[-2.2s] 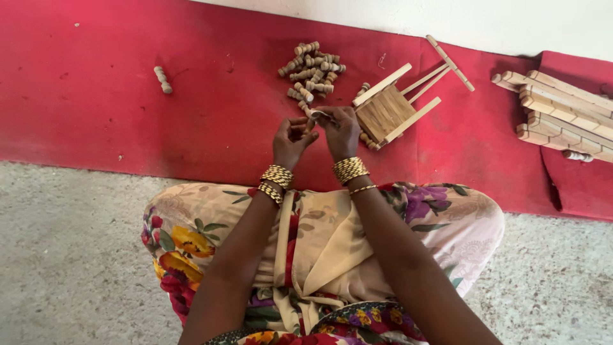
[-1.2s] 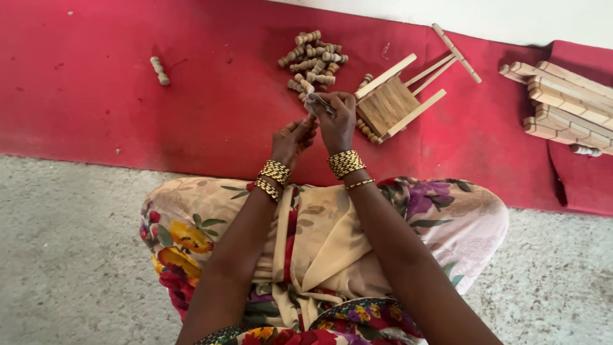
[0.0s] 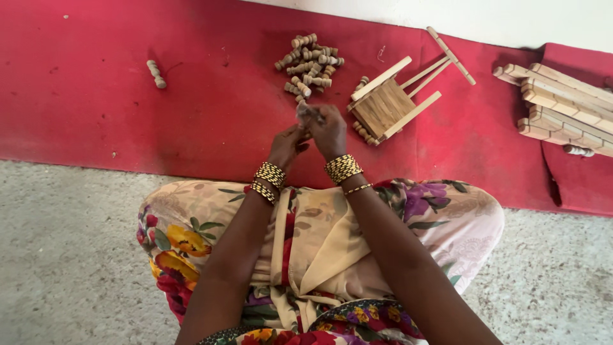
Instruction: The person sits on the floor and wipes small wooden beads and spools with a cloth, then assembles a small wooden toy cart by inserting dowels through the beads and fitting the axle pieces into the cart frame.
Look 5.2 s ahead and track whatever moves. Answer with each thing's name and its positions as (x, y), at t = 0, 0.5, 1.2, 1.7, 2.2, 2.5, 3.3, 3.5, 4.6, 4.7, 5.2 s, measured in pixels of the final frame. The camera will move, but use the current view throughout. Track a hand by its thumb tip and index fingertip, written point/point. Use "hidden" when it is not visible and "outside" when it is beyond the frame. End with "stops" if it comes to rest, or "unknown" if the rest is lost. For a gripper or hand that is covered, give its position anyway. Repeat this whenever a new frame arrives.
small grey-white cloth: (306, 112) (322, 106) (297, 120) (310, 106) (325, 107) (312, 102) (305, 105) (294, 114) (290, 123) (291, 122) (310, 109)
turned wooden spool: (303, 127) (312, 128) (308, 131) (305, 134) (314, 120) (305, 124) (302, 123) (297, 108) (289, 112) (288, 111) (304, 121)
left hand: (300, 123)/(308, 123) (306, 130)/(315, 126) (291, 121)/(299, 121) (301, 120)/(309, 125) (310, 122)/(310, 112) (297, 123)/(304, 119) (296, 118)/(307, 121) (290, 120)/(297, 121) (286, 119)/(296, 114) (283, 118)/(291, 113) (300, 119)/(308, 117)
right hand: (305, 115)/(307, 109) (317, 106)/(318, 103) (295, 124)/(293, 115) (307, 115)/(307, 116) (321, 106)/(317, 112) (309, 109)/(309, 110) (307, 112)/(311, 97) (307, 121)/(300, 110) (296, 136)/(292, 127) (293, 133)/(290, 127) (314, 106)/(311, 103)

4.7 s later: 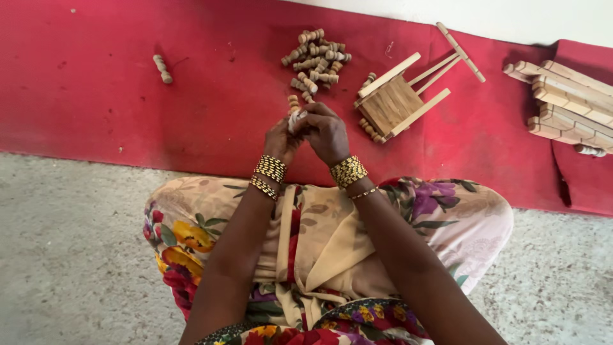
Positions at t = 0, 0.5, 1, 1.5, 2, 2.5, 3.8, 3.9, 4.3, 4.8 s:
small grey-white cloth: (297, 119) (317, 106) (310, 113) (309, 122) (309, 115) (312, 112) (312, 127) (312, 119) (321, 85) (312, 120)
turned wooden spool: (294, 107) (310, 117) (307, 106) (300, 108) (302, 119) hidden (305, 123) (306, 121) (334, 29) (352, 41)
left hand: (288, 114)/(297, 109) (306, 116)/(314, 114) (304, 117)/(311, 111) (298, 114)/(306, 114) (302, 115)/(311, 119) (301, 116)/(311, 119) (303, 119)/(298, 114) (302, 117)/(301, 112) stops
right hand: (299, 129)/(296, 124) (320, 102)/(317, 99) (315, 109)/(311, 109) (317, 123)/(311, 114) (310, 126)/(301, 116) (314, 106)/(311, 108) (314, 132)/(304, 115) (314, 123)/(307, 115) (318, 78)/(319, 69) (302, 123)/(311, 113)

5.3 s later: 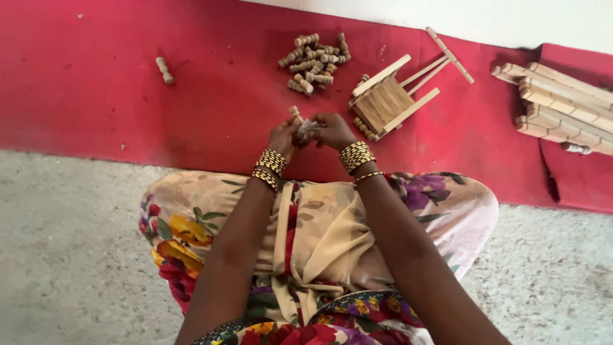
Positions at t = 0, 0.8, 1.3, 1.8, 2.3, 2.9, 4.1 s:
small grey-white cloth: (307, 130) (306, 119) (318, 104) (320, 103) (324, 99) (305, 112) (298, 120)
turned wooden spool: (298, 118) (301, 102) (312, 112) (310, 110) (314, 109) (311, 104) (298, 113)
left hand: (299, 116)/(303, 114) (295, 110)/(303, 111) (308, 118)/(310, 118) (311, 117)/(307, 105) (314, 120)/(306, 108) (303, 115)/(300, 109) (292, 114)/(302, 118)
right hand: (306, 130)/(303, 122) (309, 117)/(307, 111) (317, 108)/(318, 97) (317, 107)/(319, 95) (318, 103)/(321, 93) (312, 114)/(308, 107) (303, 123)/(301, 112)

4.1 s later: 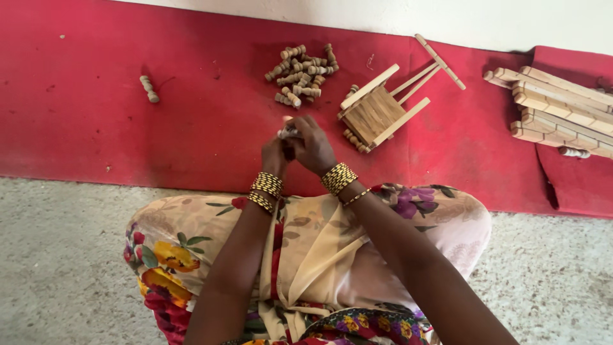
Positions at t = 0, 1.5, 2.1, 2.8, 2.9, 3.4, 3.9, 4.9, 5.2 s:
small grey-white cloth: (288, 133) (309, 114) (316, 122) (336, 94) (349, 94) (351, 99) (336, 133) (349, 115) (354, 109)
turned wooden spool: (287, 127) (293, 132) (305, 121) (308, 91) (305, 104) (295, 117) stops
wooden toy cart frame: (374, 114) (374, 114) (374, 114) (374, 114) (374, 114) (382, 109) (374, 120) (297, 99) (303, 102)
left hand: (283, 125)/(294, 129) (298, 130)/(298, 124) (297, 126)/(296, 117) (289, 126)/(292, 119) (290, 128)/(293, 122) (299, 132)/(303, 130) (294, 121)/(295, 113) (276, 76)/(264, 63) (283, 83)/(233, 30)
right hand: (293, 136)/(291, 125) (306, 116)/(309, 107) (307, 119)/(307, 121) (333, 90)/(338, 81) (345, 91)/(350, 80) (350, 97)/(352, 89) (332, 128)/(337, 116) (322, 131)/(320, 123) (336, 125)/(333, 117)

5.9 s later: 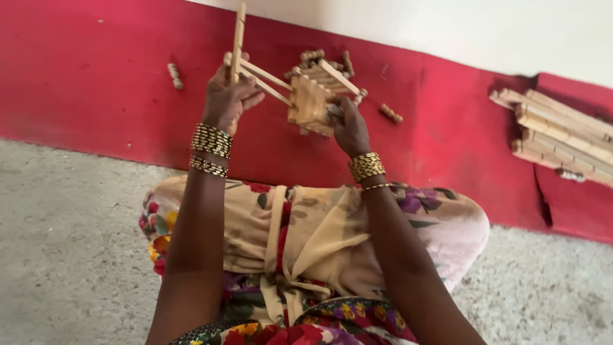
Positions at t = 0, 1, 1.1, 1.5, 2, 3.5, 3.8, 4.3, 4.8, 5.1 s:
small grey-white cloth: (334, 114) hidden hidden hidden hidden hidden (327, 126) hidden hidden hidden
wooden toy cart frame: (312, 100) (375, 117) (379, 113) (386, 118) stops
left hand: (254, 80)/(245, 58) (294, 132)/(289, 122) (299, 135)/(295, 123) (300, 133)/(295, 120) (300, 144)/(292, 138) (302, 139)/(296, 132) (304, 147)/(296, 126) (302, 147)/(290, 119) (303, 144)/(296, 128) (303, 154)/(292, 127)
right hand: (331, 116)/(332, 104) (322, 112)/(323, 108) (288, 109)/(289, 104) (345, 109)/(347, 103) (340, 125)/(345, 117) (295, 157)/(291, 149) (324, 118)/(327, 113) (342, 130)/(344, 129) (300, 128)/(298, 123) (318, 131)/(313, 122)

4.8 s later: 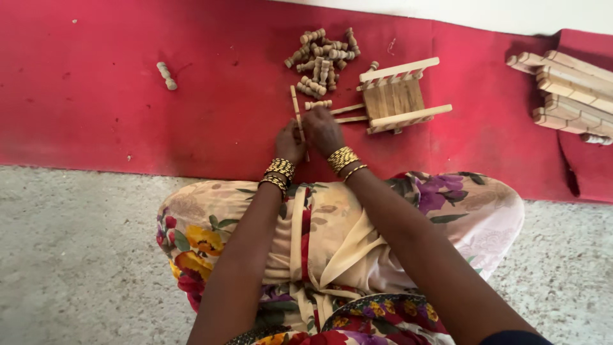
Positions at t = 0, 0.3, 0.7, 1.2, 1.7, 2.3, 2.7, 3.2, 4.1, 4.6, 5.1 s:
small grey-white cloth: hidden hidden hidden (313, 117) (297, 121) (298, 117) (330, 121) (328, 114) (316, 76) (332, 77) (336, 102)
wooden toy cart frame: (394, 97) (394, 97) (395, 97) (395, 100) (398, 99) (397, 99) (395, 98) (394, 99) (373, 109) (355, 117) (358, 101)
left hand: (309, 132)/(300, 115) (310, 143)/(295, 115) (309, 142)/(296, 115) (310, 141)/(300, 118) (313, 146)/(304, 147) (317, 151)/(304, 146) (315, 151)/(301, 143) (311, 153)/(298, 146) (302, 110)/(301, 81) (304, 55)/(303, 40) (312, 30)/(312, 24)
right hand: (306, 116)/(303, 111) (325, 117)/(319, 108) (348, 108)/(354, 98) (318, 125)/(312, 115) (297, 129)/(294, 124) (293, 115)/(289, 111) (330, 122)/(329, 113) (329, 117)/(327, 113) (315, 83)/(314, 63) (339, 86)/(338, 60) (326, 101)/(338, 94)

